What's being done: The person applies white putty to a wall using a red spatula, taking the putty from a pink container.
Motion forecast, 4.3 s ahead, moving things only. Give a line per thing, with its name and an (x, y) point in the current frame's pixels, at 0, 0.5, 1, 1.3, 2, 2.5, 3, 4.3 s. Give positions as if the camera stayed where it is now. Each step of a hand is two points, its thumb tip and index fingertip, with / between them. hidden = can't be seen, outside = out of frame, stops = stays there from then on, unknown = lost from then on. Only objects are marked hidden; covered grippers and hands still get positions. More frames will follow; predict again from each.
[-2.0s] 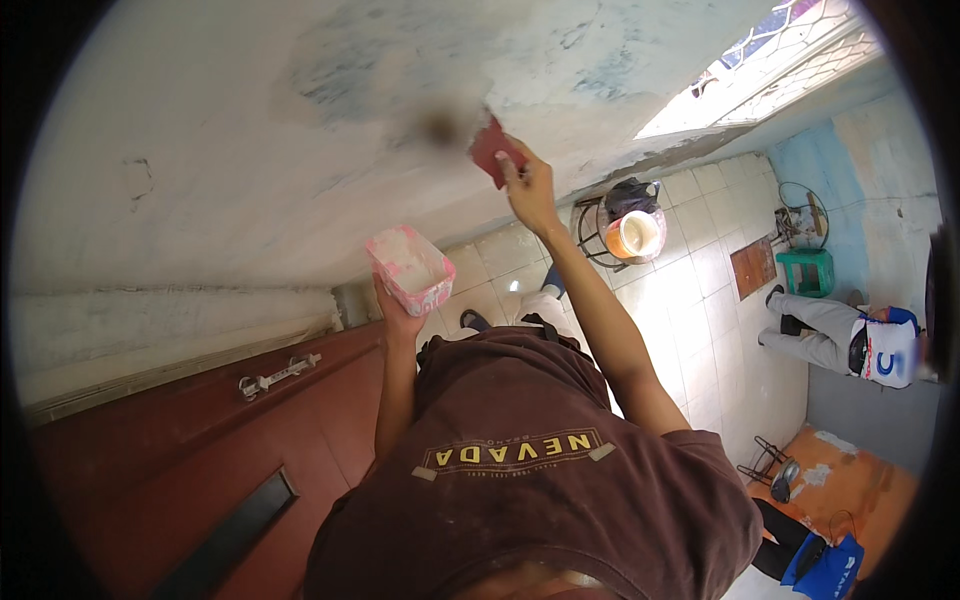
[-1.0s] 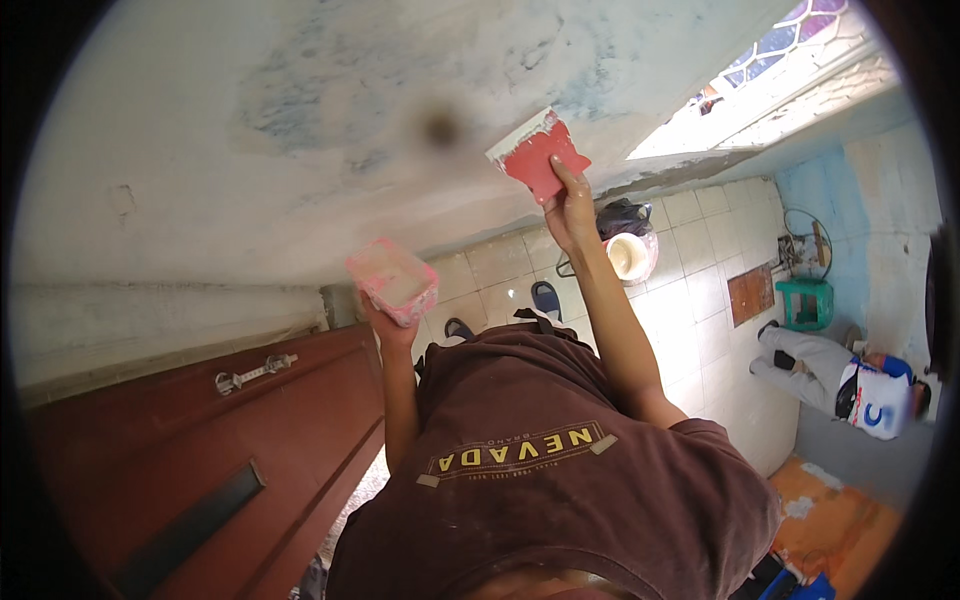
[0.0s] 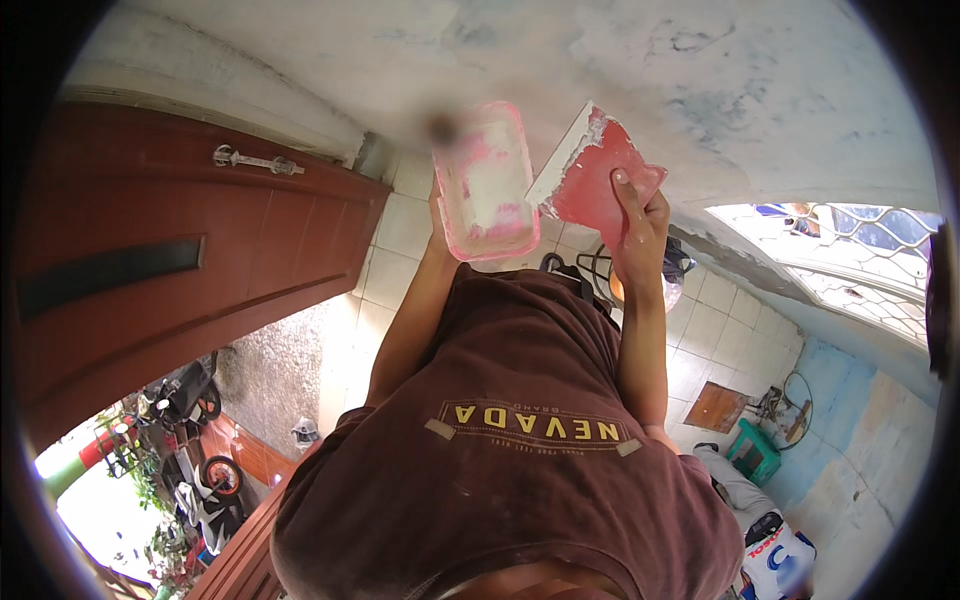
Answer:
red putty spatula: (597, 174) (534, 192) (517, 188) (511, 185) (499, 159) (493, 179) (532, 161) (565, 170)
pink plastic putty container: (486, 181) (514, 193) (506, 193) (500, 180) (506, 175) (491, 165) (493, 152) (487, 143)
left hand: (440, 168)/(484, 151) (452, 158)/(511, 146) (471, 162)/(513, 148) (482, 153)/(517, 140) (488, 147)/(504, 126) (475, 149)/(507, 133) (451, 128)/(500, 117) (426, 121)/(484, 104)
right hand: (623, 172)/(609, 167) (541, 206)/(557, 179) (520, 202)/(540, 174) (515, 197)/(532, 173) (502, 176)/(517, 153) (494, 198)/(503, 169) (528, 170)/(543, 147) (589, 159)/(585, 148)

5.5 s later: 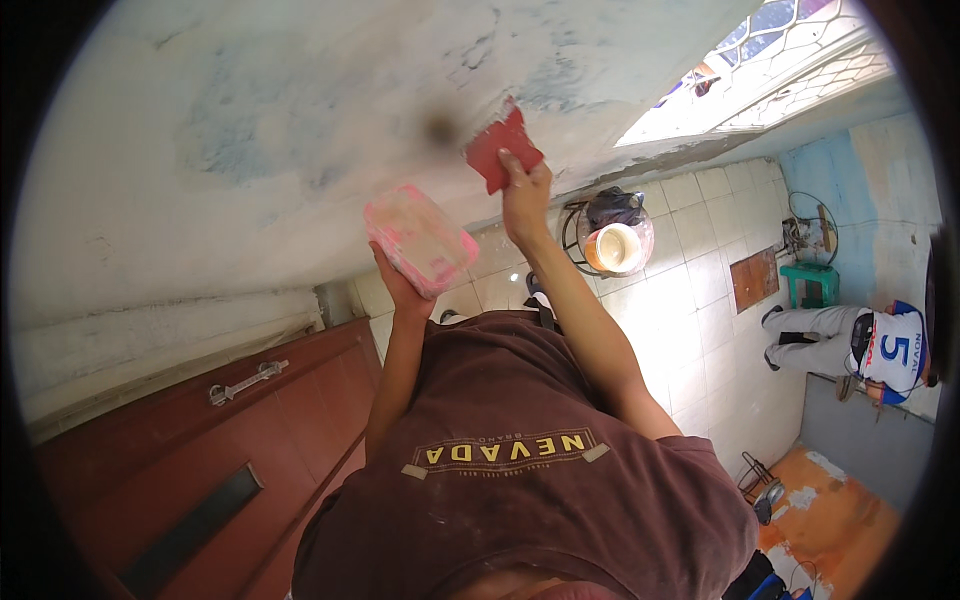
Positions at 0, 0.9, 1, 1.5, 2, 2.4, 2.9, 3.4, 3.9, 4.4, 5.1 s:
red putty spatula: (501, 147) (595, 143) (566, 130) (489, 161) (455, 112) (454, 217) (382, 280) (379, 309) (370, 282) (372, 232) (350, 314)
pink plastic putty container: (422, 240) (430, 241) (428, 243) (414, 250) (379, 290) (387, 280) (386, 303) (374, 312) (377, 321) (388, 337) (346, 320)
left hand: (372, 244)/(402, 218) (382, 243)/(413, 217) (380, 244)/(412, 219) (370, 250)/(399, 226) (335, 290)/(363, 263) (335, 271)/(367, 245) (326, 288)/(366, 264) (319, 307)/(353, 281) (327, 313)/(361, 283) (327, 328)/(362, 300) (292, 315)/(331, 285)
right hand: (508, 153)/(507, 142) (597, 131)/(599, 121) (562, 123)/(563, 114) (499, 167)/(501, 146) (431, 133)/(458, 103) (475, 219)/(472, 210) (402, 285)/(393, 274) (377, 274)/(381, 274) (365, 253)/(371, 255) (379, 207)/(383, 206) (367, 315)/(359, 299)

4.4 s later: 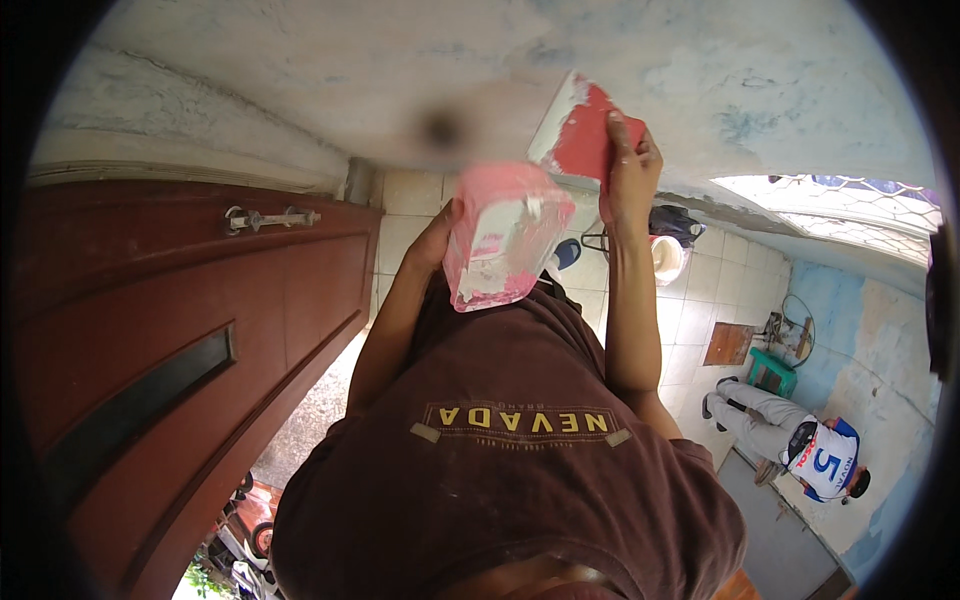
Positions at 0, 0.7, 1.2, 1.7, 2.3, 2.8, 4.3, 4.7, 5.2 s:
red putty spatula: (583, 130) (582, 193) (588, 153) (544, 166) (555, 171) (560, 172) (747, 131) (697, 138) (740, 152)
pink plastic putty container: (506, 235) (482, 196) (486, 205) (503, 210) (500, 200) (497, 191) (549, 169) (546, 165) (553, 162)
left hand: (449, 194)/(485, 185) (422, 159)/(479, 152) (431, 163)/(483, 163) (466, 171)/(499, 161) (466, 181)/(489, 163) (468, 184)/(479, 156) (510, 149)/(530, 135) (503, 147)/(523, 132) (516, 146)/(538, 133)
right hand: (616, 117)/(608, 117) (611, 204)/(603, 184) (618, 165)/(610, 147) (567, 176)/(567, 161) (581, 184)/(576, 166) (585, 183)/(575, 162) (762, 147)/(755, 137) (706, 139)/(700, 134) (753, 168)/(748, 160)

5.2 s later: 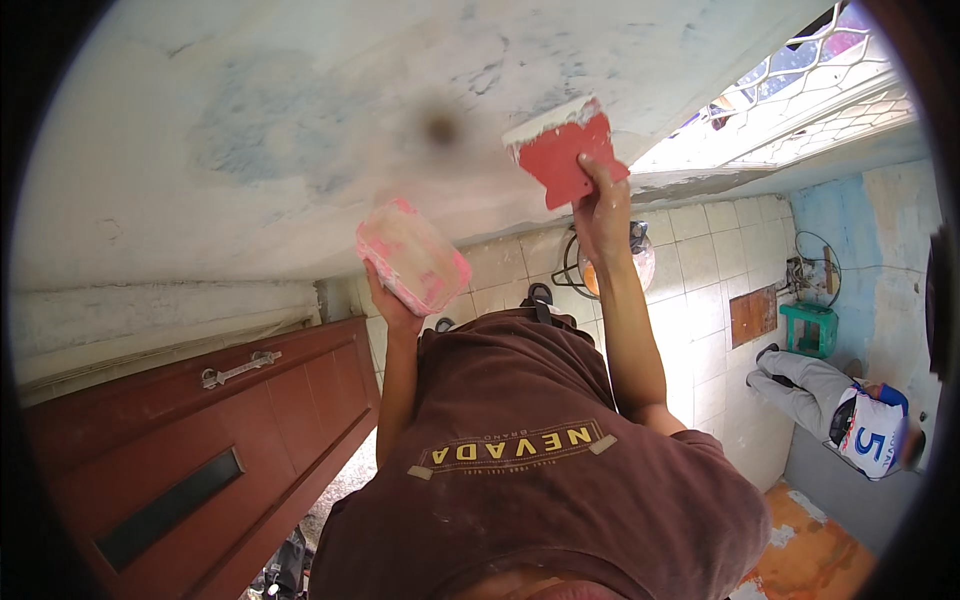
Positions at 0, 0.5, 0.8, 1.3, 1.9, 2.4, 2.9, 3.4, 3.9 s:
red putty spatula: (566, 151) (551, 186) (529, 129) (539, 127) (578, 159) (481, 154) (556, 145) (552, 169) (619, 160)
pink plastic putty container: (413, 256) (435, 265) (434, 261) (396, 258) (403, 267) (380, 277) (404, 268) stops
left hand: (365, 262)/(393, 235) (390, 273)/(409, 246) (387, 262)/(412, 236) (348, 256)/(377, 233) (356, 266)/(384, 243) (337, 282)/(360, 255) (359, 267)/(388, 242) stops
right hand: (590, 159)/(583, 153) (561, 184)/(548, 181) (559, 122)/(546, 121) (531, 141)/(547, 123) (579, 160)/(580, 147) (477, 160)/(489, 136) (552, 146)/(561, 138) (565, 159)/(556, 164) (621, 158)/(625, 150)

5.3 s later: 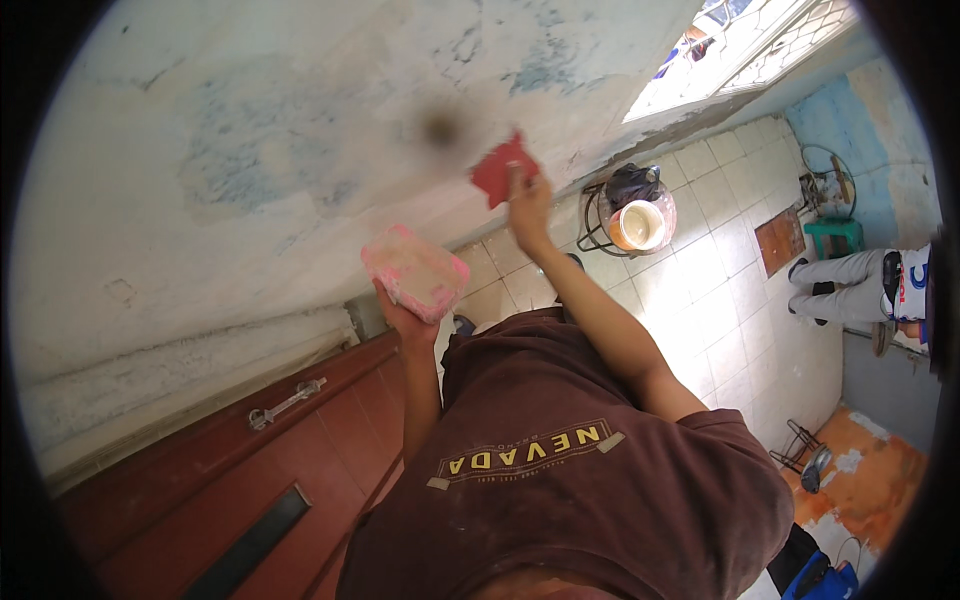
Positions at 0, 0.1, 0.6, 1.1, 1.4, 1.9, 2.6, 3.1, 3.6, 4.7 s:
red putty spatula: (504, 168) (529, 159) (574, 101) (449, 160) (525, 166) (545, 103) (484, 162) (459, 174) (539, 116) (586, 124)
left hand: (375, 280)/(398, 253) (377, 282)/(399, 255) (370, 292)/(390, 265) (364, 290)/(385, 263) (364, 280)/(387, 253) (364, 290)/(385, 261) (359, 278)/(381, 252) (365, 284)/(386, 256) (361, 288)/(379, 260) (361, 291)/(381, 262)
right hand: (512, 165)/(507, 160) (537, 148)/(525, 149) (603, 106)/(595, 99) (446, 165)/(455, 138) (526, 167)/(521, 156) (575, 100)/(565, 96) (493, 171)/(493, 144) (468, 190)/(460, 164) (556, 105)/(551, 97) (580, 122)/(589, 106)

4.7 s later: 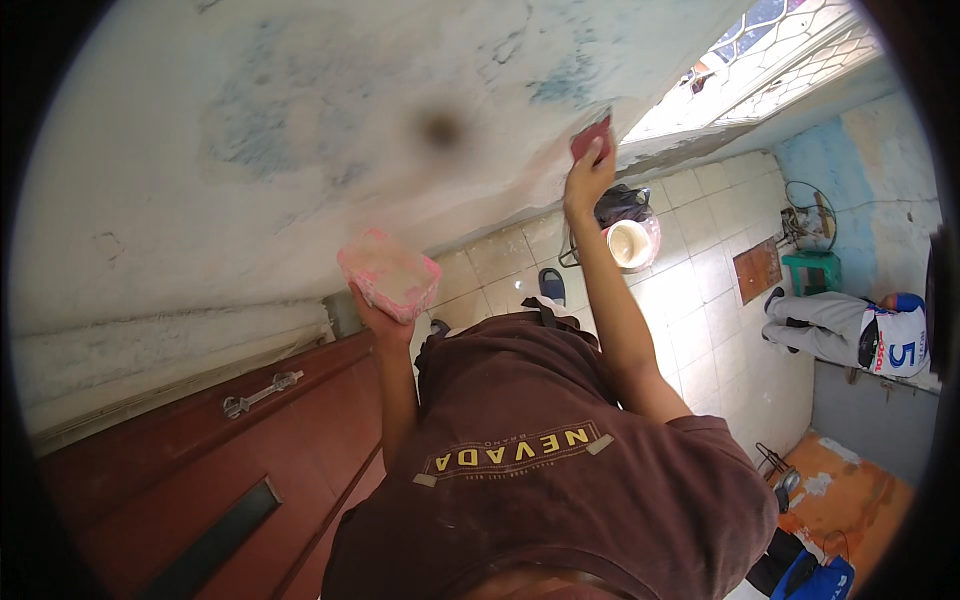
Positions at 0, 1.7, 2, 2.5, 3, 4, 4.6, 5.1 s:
red putty spatula: (591, 139) (469, 211) (492, 226) (482, 239) (473, 241) (454, 243) (447, 231) (494, 186)
pink plastic putty container: (389, 273) (420, 277) (441, 278) (451, 274) (444, 282) (450, 306) (470, 320) (439, 308)
left hand: (351, 282)/(373, 256) (364, 281)/(396, 248) (382, 273)/(414, 245) (401, 260)/(428, 239) (392, 268)/(419, 250) (397, 300)/(420, 275) (415, 315)/(436, 293) (385, 318)/(411, 285)
right hand: (586, 137)/(595, 124) (503, 213)/(477, 208) (504, 210)/(488, 197) (484, 207)/(478, 214) (470, 209)/(467, 217) (452, 210)/(451, 217) (448, 203)/(448, 208) (507, 176)/(493, 178)

